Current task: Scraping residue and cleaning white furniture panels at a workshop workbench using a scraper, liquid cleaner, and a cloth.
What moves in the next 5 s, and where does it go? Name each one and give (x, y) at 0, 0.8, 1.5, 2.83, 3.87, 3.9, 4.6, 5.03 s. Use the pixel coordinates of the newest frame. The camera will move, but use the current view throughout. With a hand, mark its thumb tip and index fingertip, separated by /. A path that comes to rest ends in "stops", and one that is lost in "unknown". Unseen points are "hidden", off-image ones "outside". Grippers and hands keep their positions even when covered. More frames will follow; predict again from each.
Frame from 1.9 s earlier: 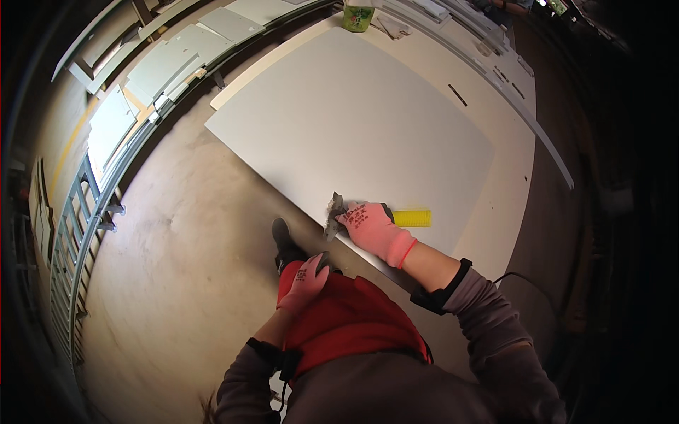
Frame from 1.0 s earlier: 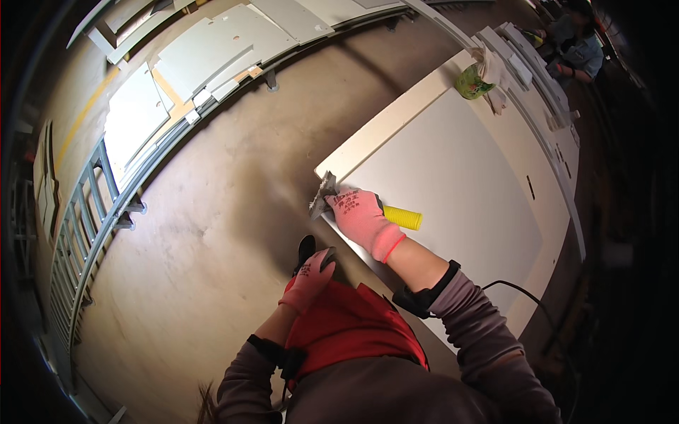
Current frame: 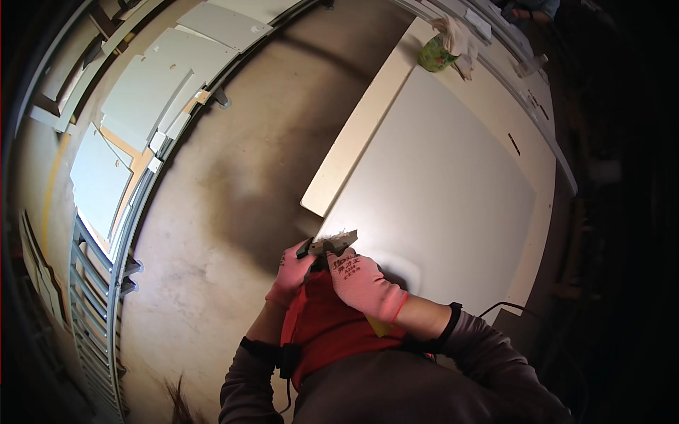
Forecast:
yellow-handled scraper: (361, 286) (339, 297) (339, 280) (396, 192) (372, 94) (370, 97) (492, 130) (497, 116)
left hand: (318, 253)/(325, 245) (311, 252)/(316, 245) (313, 244)/(319, 242) (320, 262)/(323, 258) (311, 273)/(314, 265) (312, 272)/(315, 265) (312, 250)/(312, 251) (327, 268)/(322, 259)
right hand: (339, 271)/(331, 251) (327, 277)/(329, 256) (332, 255)/(337, 238) (387, 167)/(385, 161) (345, 85)/(343, 77) (345, 98)/(343, 93) (486, 127)/(490, 114) (456, 83)/(463, 68)

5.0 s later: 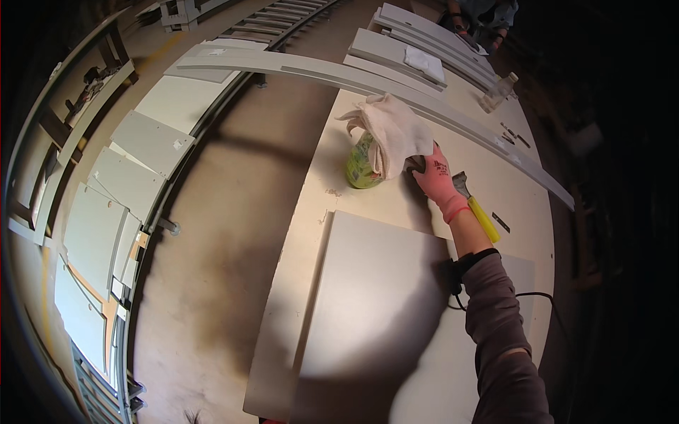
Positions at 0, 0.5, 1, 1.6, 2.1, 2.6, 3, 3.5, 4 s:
small beige cloth: (416, 157) (434, 177) (384, 239) (352, 236) (306, 350) outside (312, 413) (418, 398) (519, 382)
left hand: outside outside outside outside (195, 419)/(196, 408) (187, 385)/(193, 375) (209, 380)/(216, 367) (193, 352)/(193, 332) (288, 339)/(270, 317)
right hand: (412, 174)/(418, 148) (447, 173)/(443, 167) (395, 256)/(402, 229) (361, 269)/(362, 237) (332, 351)/(331, 325) outside outside/(305, 412) (406, 411)/(420, 399) (517, 386)/(523, 386)

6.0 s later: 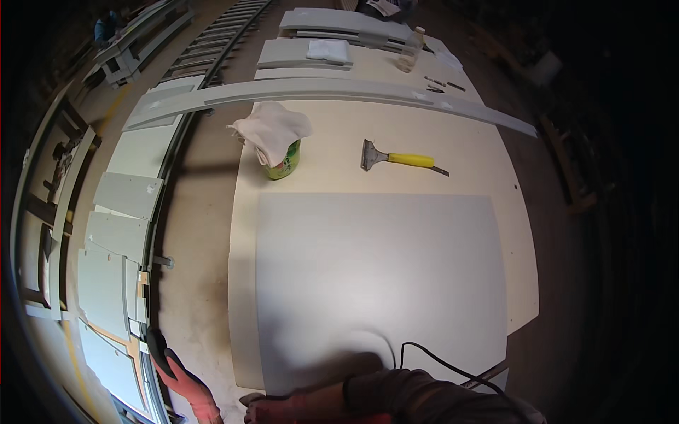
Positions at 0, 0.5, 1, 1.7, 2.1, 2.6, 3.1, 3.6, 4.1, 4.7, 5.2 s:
small beige cloth: (254, 403) (355, 177) (358, 141) stops
large beige cloth: (272, 128) (272, 128) (262, 121) (400, 174) (398, 330) (470, 313) (433, 312) (342, 367) (283, 360) (424, 337) (499, 303)
green bottle with yellow cap: (280, 159) (280, 159) (280, 159) (284, 163) (315, 253) (359, 319) (311, 293) (277, 279) (249, 260) (288, 258) (390, 283)
left hand: (165, 356)/(151, 343) (213, 311)/(201, 289) (258, 233)/(247, 214) (285, 173)/(273, 145) (304, 264)/(294, 218) (356, 328)/(352, 308) (310, 302)/(307, 287) (275, 294)/(270, 258) (248, 281)/(217, 238) (289, 277)/(266, 233) (385, 299)/(384, 257)
right hand: outside (357, 186)/(359, 159) (262, 140)/(273, 108) (427, 175)/(401, 163) (389, 351)/(401, 321) (461, 327)/(475, 309) (426, 330)/(439, 310) (346, 377)/(336, 352) (296, 365)/(278, 346) (419, 355)/(423, 339) (488, 313)/(501, 303)

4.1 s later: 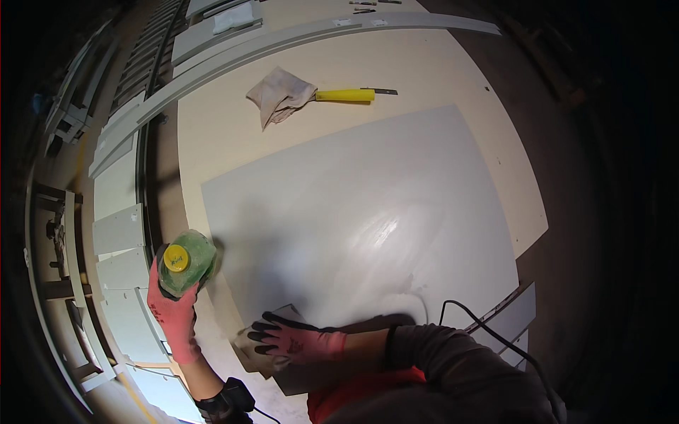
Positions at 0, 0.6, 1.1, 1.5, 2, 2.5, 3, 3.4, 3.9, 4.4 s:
large beige cloth: (267, 341) (410, 280) (491, 221) (477, 287) (508, 266) (476, 251) (473, 249) (476, 208) (373, 171) (450, 145)
green bottle with yellow cap: (188, 263) (222, 246) (337, 242) (395, 257) (477, 280) (479, 275) (458, 276) (382, 178) (219, 130) (212, 130)
left hand: (193, 282)/(158, 254) (224, 266)/(191, 233) (324, 260)/(307, 216) (373, 271)/(365, 222) (448, 295)/(455, 254) (464, 277)/(450, 263) (439, 277)/(424, 265) (376, 194)/(360, 163) (211, 140)/(198, 136) (204, 151)/(188, 144)
right hand: (281, 342)/(259, 329) (410, 300)/(408, 282) (480, 234)/(493, 220) (467, 306)/(481, 286) (498, 286)/(508, 272) (501, 251)/(476, 236) (492, 242)/(464, 222) (505, 203)/(469, 189) (365, 187)/(365, 156) (448, 159)/(457, 140)

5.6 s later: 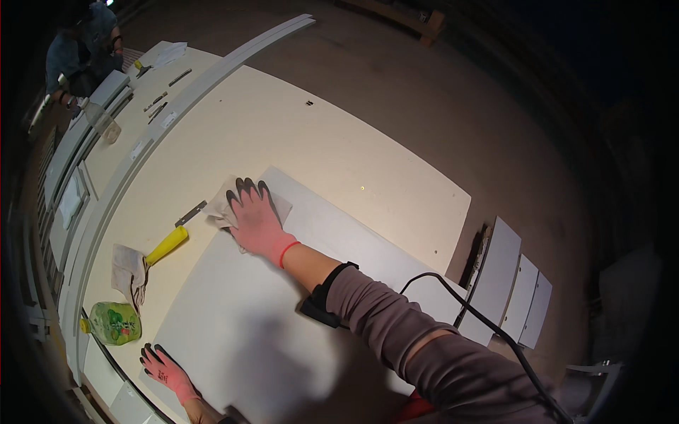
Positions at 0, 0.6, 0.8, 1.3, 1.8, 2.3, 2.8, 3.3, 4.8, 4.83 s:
large beige cloth: (240, 211) (425, 306) (403, 257) (442, 298) (430, 300) (287, 186) (191, 341) (200, 323) outside outside
large white furniture panel: (292, 307) (292, 307) (292, 307) (292, 307) (292, 307) (292, 307) (297, 345) (306, 329) (291, 349) (291, 349)
left hand: (157, 350)/(145, 347) (151, 343)/(138, 343) (149, 337)/(137, 337) (146, 335)/(132, 331) (150, 338)/(138, 338) (175, 361)/(163, 359) outside outside outside outside
right hand: (236, 226)/(241, 196) (416, 326)/(427, 297) (393, 280)/(402, 251) (424, 327)/(438, 299) (424, 320)/(434, 291) (283, 212)/(281, 184) (203, 352)/(183, 331) (218, 335)/(199, 314) outside outside

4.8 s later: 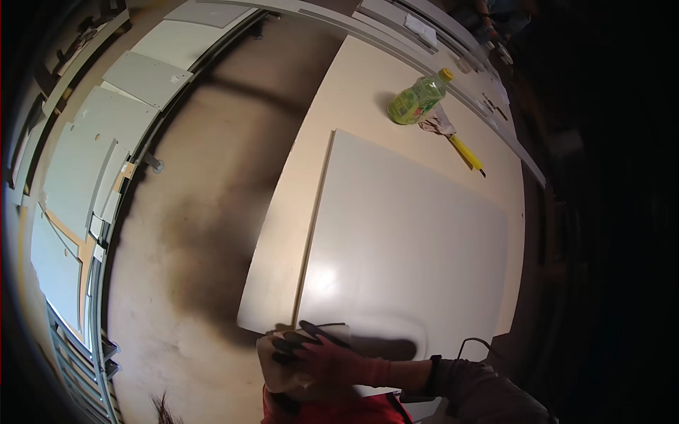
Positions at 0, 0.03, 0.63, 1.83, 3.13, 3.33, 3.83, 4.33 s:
large beige cloth: (297, 358) (301, 336) (270, 381) (279, 361) (278, 348) (298, 350) (445, 301) (289, 364)
left hand: (283, 374)/(287, 365) (284, 375)/(286, 364) (261, 358)/(252, 342) (278, 375)/(273, 343) (239, 337)/(254, 324) (201, 315)/(221, 311) (201, 342)/(219, 340) (199, 350)/(216, 347)
right hand: (307, 365)/(285, 345) (310, 357)/(288, 335) (275, 396)/(258, 382) (290, 384)/(271, 366) (257, 367)/(270, 339) (279, 371)/(289, 342) (432, 311)/(451, 302) (285, 386)/(279, 359)

